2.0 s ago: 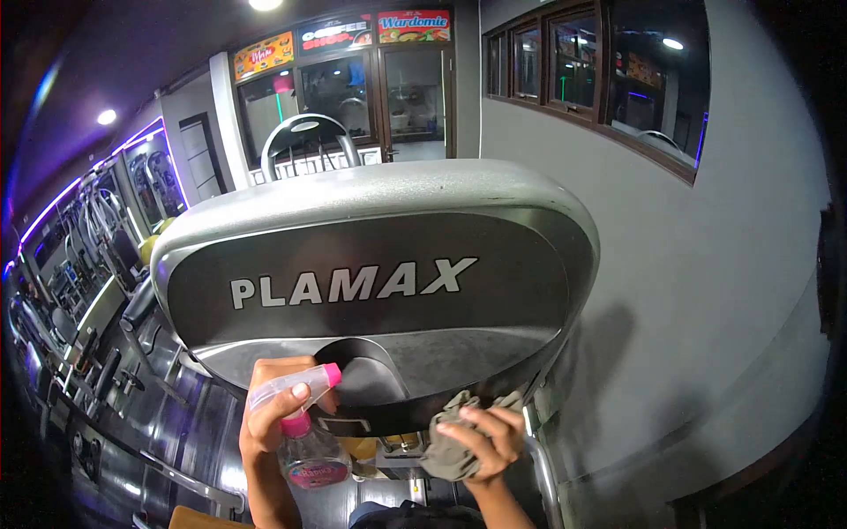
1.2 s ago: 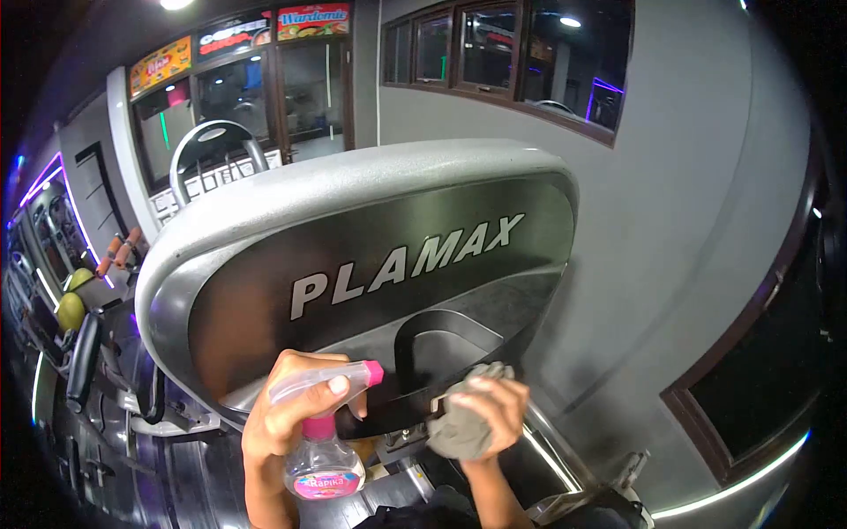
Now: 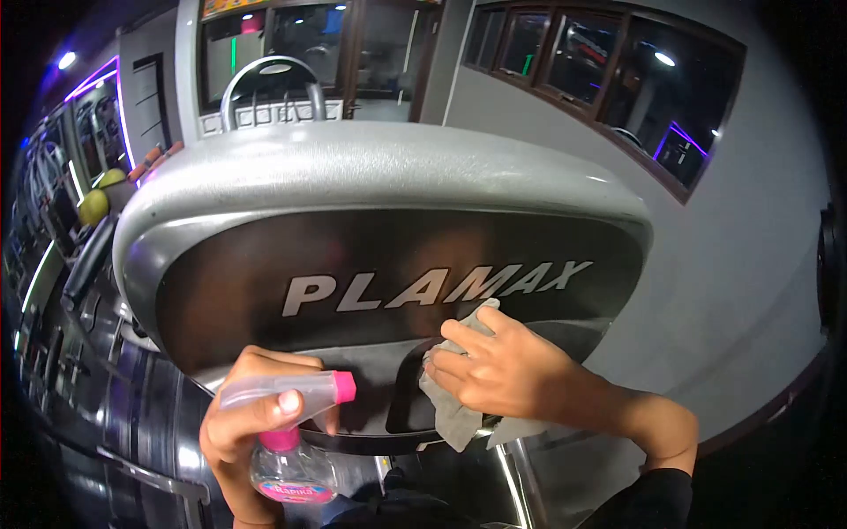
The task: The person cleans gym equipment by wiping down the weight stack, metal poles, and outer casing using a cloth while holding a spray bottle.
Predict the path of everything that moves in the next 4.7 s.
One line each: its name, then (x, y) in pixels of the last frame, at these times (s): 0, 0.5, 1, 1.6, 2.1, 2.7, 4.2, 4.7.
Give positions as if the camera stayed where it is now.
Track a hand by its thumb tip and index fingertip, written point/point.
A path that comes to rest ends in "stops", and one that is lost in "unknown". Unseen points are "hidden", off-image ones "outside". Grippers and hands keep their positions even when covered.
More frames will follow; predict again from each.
clear spray bottle with pink nozzle: (286, 447) (289, 447) (288, 449) (302, 457) (301, 457) (297, 455) (185, 258) (105, 277)
gray-green cleaning cloth: (458, 384) (470, 407) (440, 429) (457, 408) (458, 361) (444, 328) (528, 208) (522, 207)
left hand: (295, 403)/(333, 416) (282, 394)/(327, 407) (278, 406)/(326, 410) (317, 403)/(343, 409) (318, 389)/(343, 399) (313, 385)/(345, 394) (328, 92)/(328, 115) (177, 90)/(190, 182)
right hand: (468, 377)/(453, 364) (490, 376)/(475, 375) (448, 400)/(396, 405) (451, 373)/(451, 369) (452, 335)/(434, 333) (453, 295)/(439, 280) (548, 167)/(506, 127) (552, 189)/(475, 130)

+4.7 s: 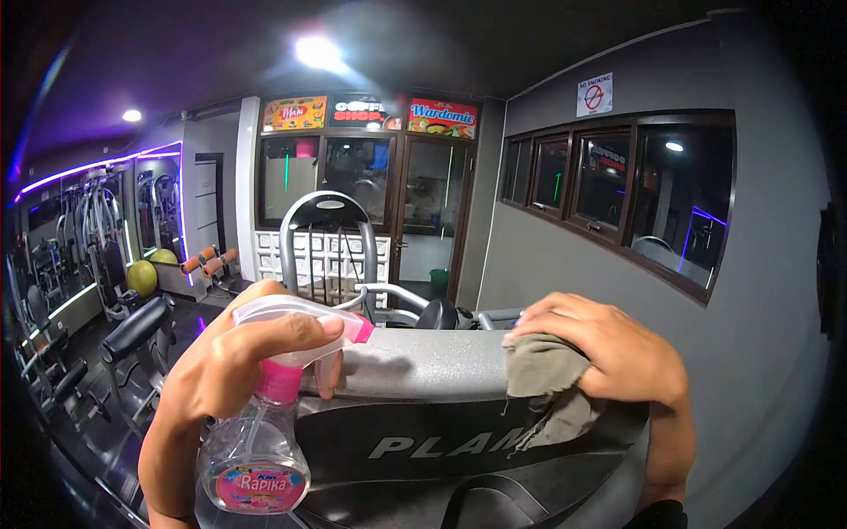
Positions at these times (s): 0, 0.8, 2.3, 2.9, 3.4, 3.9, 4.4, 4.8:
clear spray bottle with pink nozzle: (265, 423) (248, 421) outside outside outside outside outside outside
gray-green cleaning cloth: (549, 381) (518, 370) (466, 449) (500, 472) (463, 469) (408, 464) (473, 504) outside
left hand: (329, 317)/(328, 369) (300, 360)/(321, 393) (284, 476)/(307, 486) (331, 496)/(357, 515) (314, 493)/(348, 512) (322, 494)/(358, 509) (330, 505)/(362, 513) (316, 516)/(351, 528)
right hand: (571, 364)/(517, 329) (519, 347)/(478, 323) (455, 439)/(440, 426) (489, 457)/(468, 451) (454, 477)/(448, 470) (410, 484)/(403, 475) (500, 495)/(450, 488) (453, 528)/(412, 507)

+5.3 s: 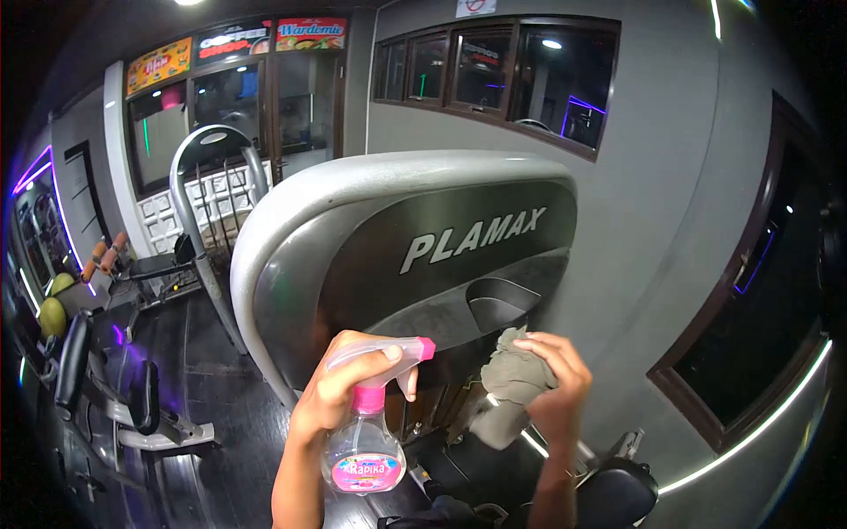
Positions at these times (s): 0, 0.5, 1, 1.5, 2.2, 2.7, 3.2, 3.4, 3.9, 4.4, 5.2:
clear spray bottle with pink nozzle: (367, 421) (371, 429) (359, 454) (354, 451) (314, 467) (307, 446) (292, 422) (292, 418) (292, 416) (275, 408) (228, 395)
gray-green cleaning cloth: (510, 385) (430, 410) (441, 401) (462, 399) (448, 387) (426, 364) (402, 324) (403, 333) (395, 291) (420, 267) (330, 258)
left hand: (395, 355)/(420, 368) (398, 370)/(413, 387) (377, 427)/(375, 425) (368, 431)/(361, 425) (313, 451)/(322, 437) (297, 421)/(317, 408) (274, 397)/(307, 392) (268, 391)/(307, 388) (255, 387)/(297, 386) (239, 367)/(284, 356) (188, 327)/(247, 332)
right hand: (530, 370)/(517, 341) (445, 392)/(440, 379) (427, 397)/(447, 380) (446, 390)/(465, 375) (456, 379)/(443, 358) (436, 348)/(405, 318) (398, 310)/(369, 307) (395, 338)/(375, 340) (397, 286)/(374, 281) (415, 246)/(395, 240) (324, 235)/(313, 189)

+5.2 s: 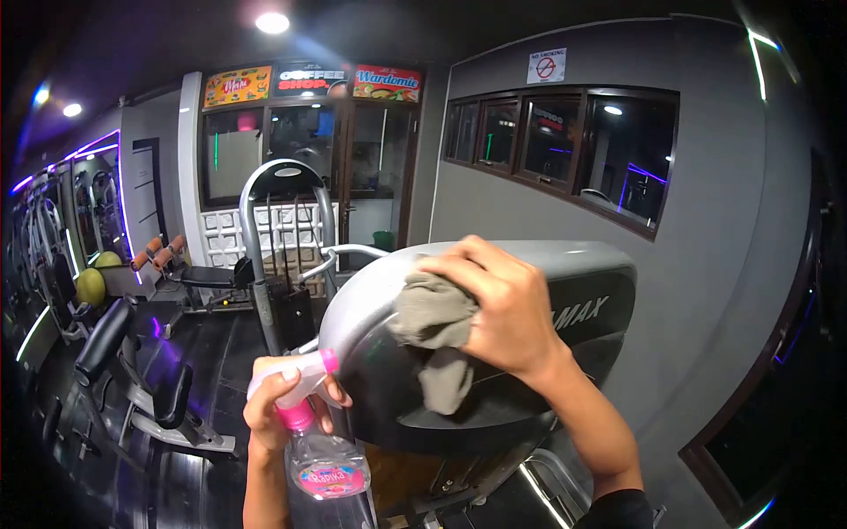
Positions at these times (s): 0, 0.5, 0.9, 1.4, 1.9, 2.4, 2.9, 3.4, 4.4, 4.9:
clear spray bottle with pink nozzle: (310, 434) (281, 371) (272, 312) (274, 303) (278, 320) (268, 358) (287, 402) (289, 407) (298, 413) (283, 397)
gray-green cleaning cloth: (435, 331) (499, 278) (473, 278) (424, 277) (464, 312) (386, 418) (376, 397) (389, 379) (417, 468) (364, 467)
left hand: (284, 368)/(335, 380) (277, 284)/(322, 328) (276, 235)/(313, 280) (286, 251)/(324, 289) (303, 275)/(323, 320) (297, 320)/(327, 357) (296, 354)/(330, 397) (287, 353)/(320, 397) (295, 362)/(326, 400) (284, 342)/(320, 378)
right hand: (430, 309)/(427, 267) (486, 255)/(464, 223) (477, 255)/(439, 232) (431, 274)/(397, 252) (463, 295)/(472, 252) (398, 393)/(410, 366) (393, 384)/(386, 353) (386, 365)/(400, 335) (423, 456)/(437, 451) (371, 455)/(389, 437)

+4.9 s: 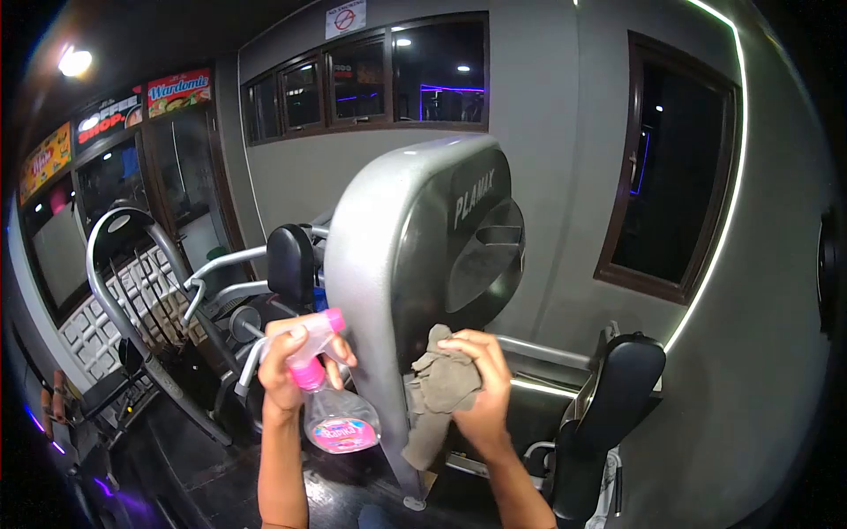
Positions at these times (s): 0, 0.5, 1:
clear spray bottle with pink nozzle: (326, 389) (276, 285) (285, 247)
gray-green cleaning cloth: (439, 387) (434, 248) (430, 198)
left hand: (291, 323)/(339, 342) (299, 199)/(331, 225) (305, 179)/(345, 200)
right hand: (430, 378)/(442, 339) (430, 253)/(421, 200) (427, 192)/(424, 151)

